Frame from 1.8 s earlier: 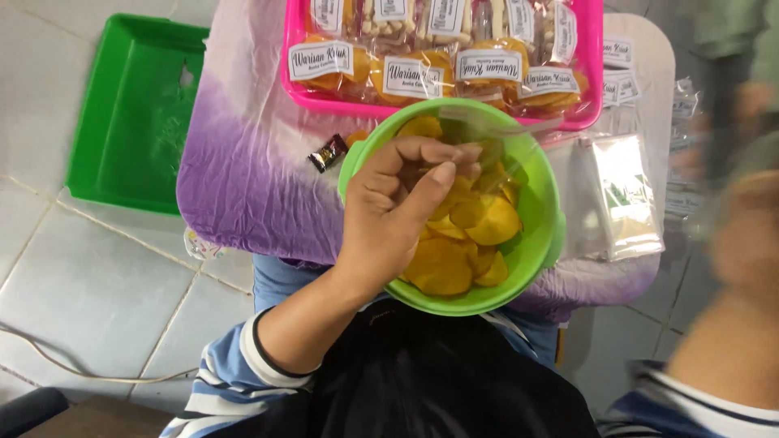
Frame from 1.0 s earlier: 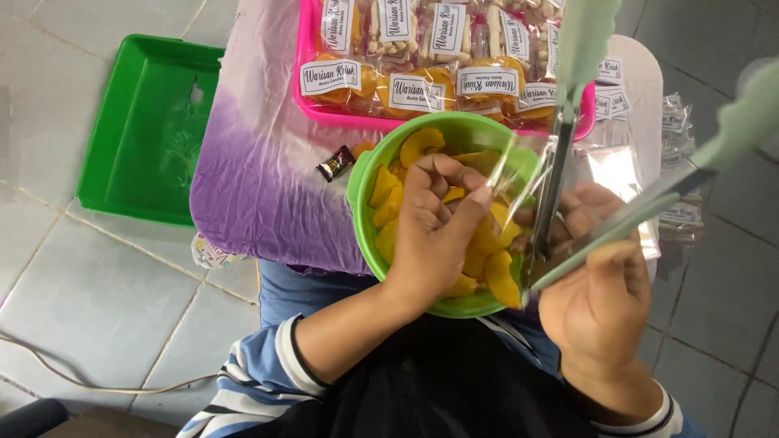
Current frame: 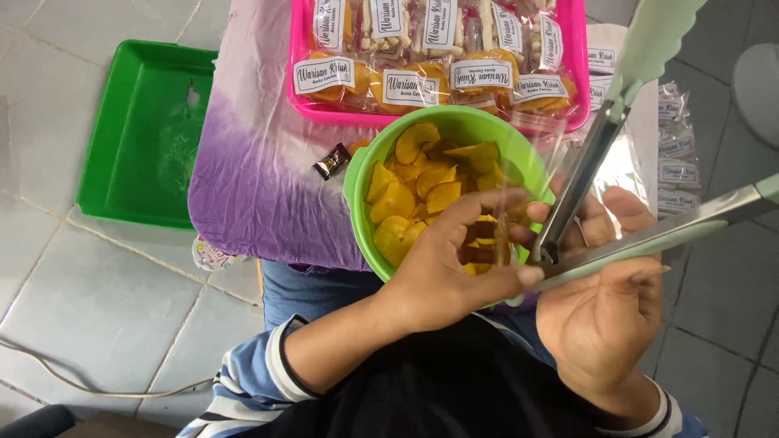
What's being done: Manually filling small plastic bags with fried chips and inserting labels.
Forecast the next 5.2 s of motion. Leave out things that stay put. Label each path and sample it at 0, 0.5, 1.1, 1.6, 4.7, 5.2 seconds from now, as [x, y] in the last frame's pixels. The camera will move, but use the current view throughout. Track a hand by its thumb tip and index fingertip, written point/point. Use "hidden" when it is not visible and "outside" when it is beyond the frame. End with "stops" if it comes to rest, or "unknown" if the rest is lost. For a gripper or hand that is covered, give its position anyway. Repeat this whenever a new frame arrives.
mint green and steel tongs: [645, 176] [725, 231] [735, 227] [663, 221] hidden hidden
small clear plastic bag with chips: [517, 207] [454, 154] [445, 162] [383, 143] [423, 95] [429, 93]
left hand: [523, 276]/[526, 200] [438, 205]/[436, 143] [425, 214]/[418, 141] [377, 195]/[335, 108] [395, 97]/[396, 81] [399, 92]/[399, 75]
right hand: [622, 262]/[615, 190] [748, 278]/[768, 183] [697, 270]/[728, 229] [714, 265]/[728, 227] unknown

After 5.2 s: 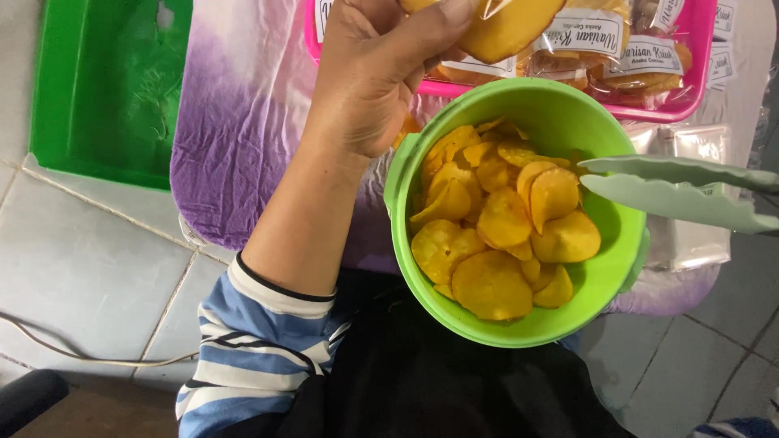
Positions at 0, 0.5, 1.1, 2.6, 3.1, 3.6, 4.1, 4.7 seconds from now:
mint green and steel tongs: hidden [653, 256] [718, 256] [688, 213] [642, 211] [632, 213] [652, 223] [659, 205]
small clear plastic bag with chips: [502, 22] [483, 18] [474, 21] [517, 100] [504, 121] [515, 140] [515, 130] [535, 144]
oval yellow chip: hidden hidden [550, 213] [610, 117] [554, 138] [531, 150] [528, 128] [543, 134]
left hand: [451, 17]/outside [439, 33]/outside [433, 49]/outside [485, 114]/[498, 7] [498, 128]/[523, 29] [515, 166]/[544, 57] [503, 150]/[526, 36] [499, 161]/[559, 73]

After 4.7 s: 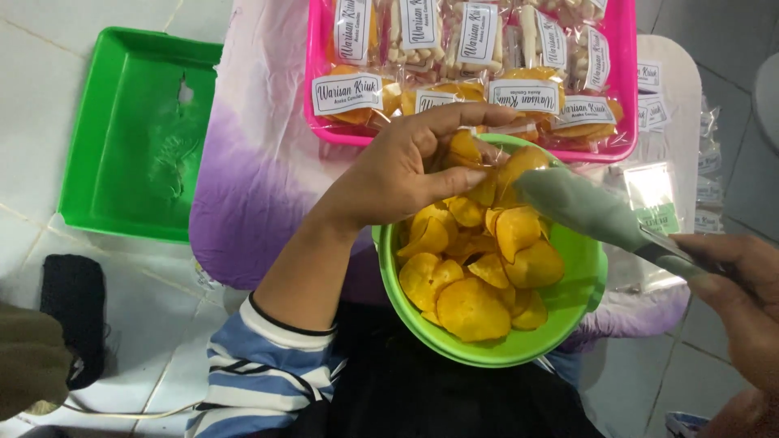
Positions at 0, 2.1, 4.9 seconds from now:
mint green and steel tongs: [627, 229] [675, 253] hidden
small clear plastic bag with chips: [499, 170] [579, 272] [586, 318]
oval yellow chip: [521, 174] [583, 271] [589, 321]
left hand: [474, 185]/[509, 118] [523, 266]/[527, 245] [568, 313]/[573, 284]
right hand: [703, 288]/[681, 242] [749, 312]/[736, 247] unknown

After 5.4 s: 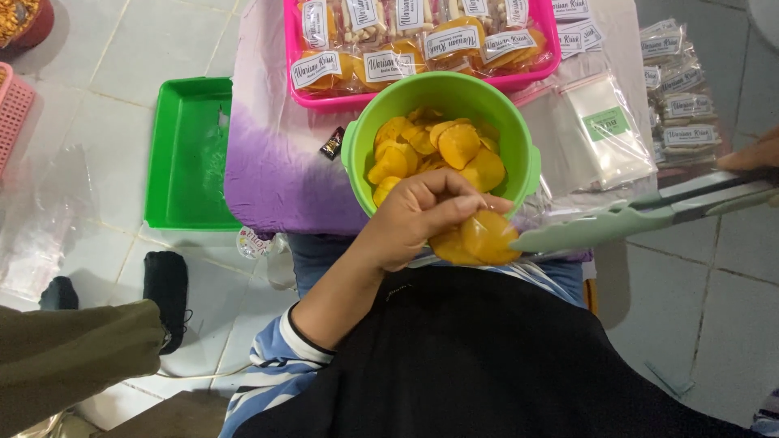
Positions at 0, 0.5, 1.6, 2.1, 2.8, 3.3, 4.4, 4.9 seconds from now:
mint green and steel tongs: hidden [639, 220] [664, 191] [654, 193] [664, 175] [638, 163] [488, 164] [481, 178]
small clear plastic bag with chips: [484, 237] [486, 247] [485, 223] [487, 215] [474, 200] [448, 197] [340, 144] [337, 143]
oval yellow chip: [489, 236] [486, 249] [481, 223] [487, 215] [472, 202] hidden hidden hidden
left hand: [473, 202]/[480, 201] [490, 224]/[499, 221] [443, 249]/[477, 160] [480, 241]/[498, 160] [471, 222]/[466, 162] [449, 215]/[444, 186] [330, 176]/[320, 136] [327, 175]/[316, 139]

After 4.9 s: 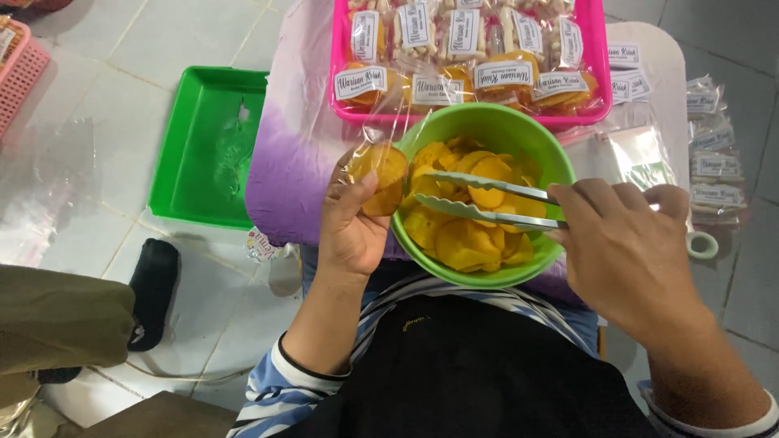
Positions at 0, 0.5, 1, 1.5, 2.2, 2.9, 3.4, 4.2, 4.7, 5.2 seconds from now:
mint green and steel tongs: [529, 207] [576, 191] [583, 251] [589, 240] [587, 233] [606, 243] [618, 231] [596, 228] [601, 224] [610, 200]
small clear plastic bag with chips: [387, 152] [381, 156] [411, 163] [424, 156] [427, 158] [427, 160] [430, 157] [431, 151] stops
left hand: [373, 185]/[364, 146] [369, 184]/[360, 147] [392, 193]/[382, 154] [399, 196]/[385, 157] [399, 196]/[390, 152] [400, 193]/[394, 153] [403, 189]/[396, 149] [404, 187]/[395, 146] stops
right hand: [559, 228]/[558, 185] [645, 225]/[639, 184] [662, 287]/[650, 241] [683, 290]/[666, 248] [667, 278]/[653, 236] [675, 292]/[668, 253] [684, 282]/[676, 244] [653, 275]/[648, 235] [664, 274]/[660, 234] [681, 251]/[685, 213]

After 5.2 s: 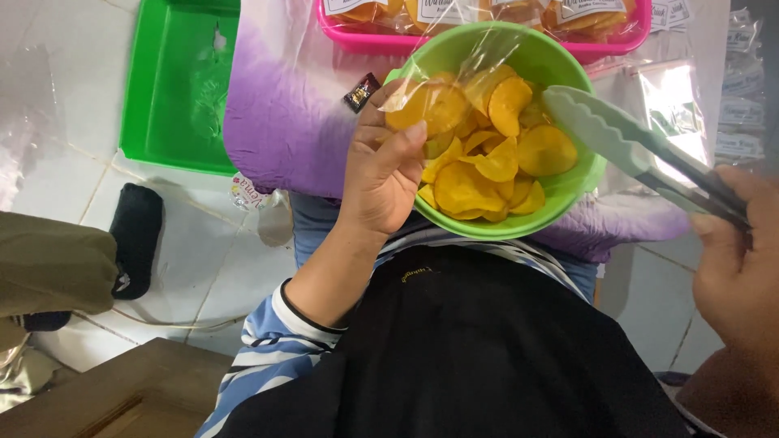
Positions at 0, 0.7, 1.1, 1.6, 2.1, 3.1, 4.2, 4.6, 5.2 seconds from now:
mint green and steel tongs: [639, 156] [607, 208] [642, 188] [632, 193] [638, 187] [656, 197] [755, 201] [762, 203] [746, 200]
small clear plastic bag with chips: [444, 88] [448, 85] [451, 83] [463, 87] [488, 134] [472, 98] [481, 158] [479, 164] [458, 137]
curled yellow chip: hidden hidden [530, 138] [528, 132] [539, 124] [564, 123] [693, 124] [700, 118] [675, 114]
left hand: [417, 136]/[400, 84] [416, 135]/[401, 84] [415, 139]/[401, 89] [432, 148]/[412, 93] [436, 189]/[427, 194] [407, 157]/[422, 127] [432, 204]/[405, 100] [427, 200]/[419, 97] [411, 175]/[369, 87]
right hand: [712, 213]/[724, 172] [697, 263]/[691, 205] [713, 244]/[707, 198] [691, 241]/[680, 206] [689, 243]/[684, 207] [700, 259]/[691, 219] [766, 288]/[743, 239] [751, 272]/[737, 241] [773, 271]/[741, 235]

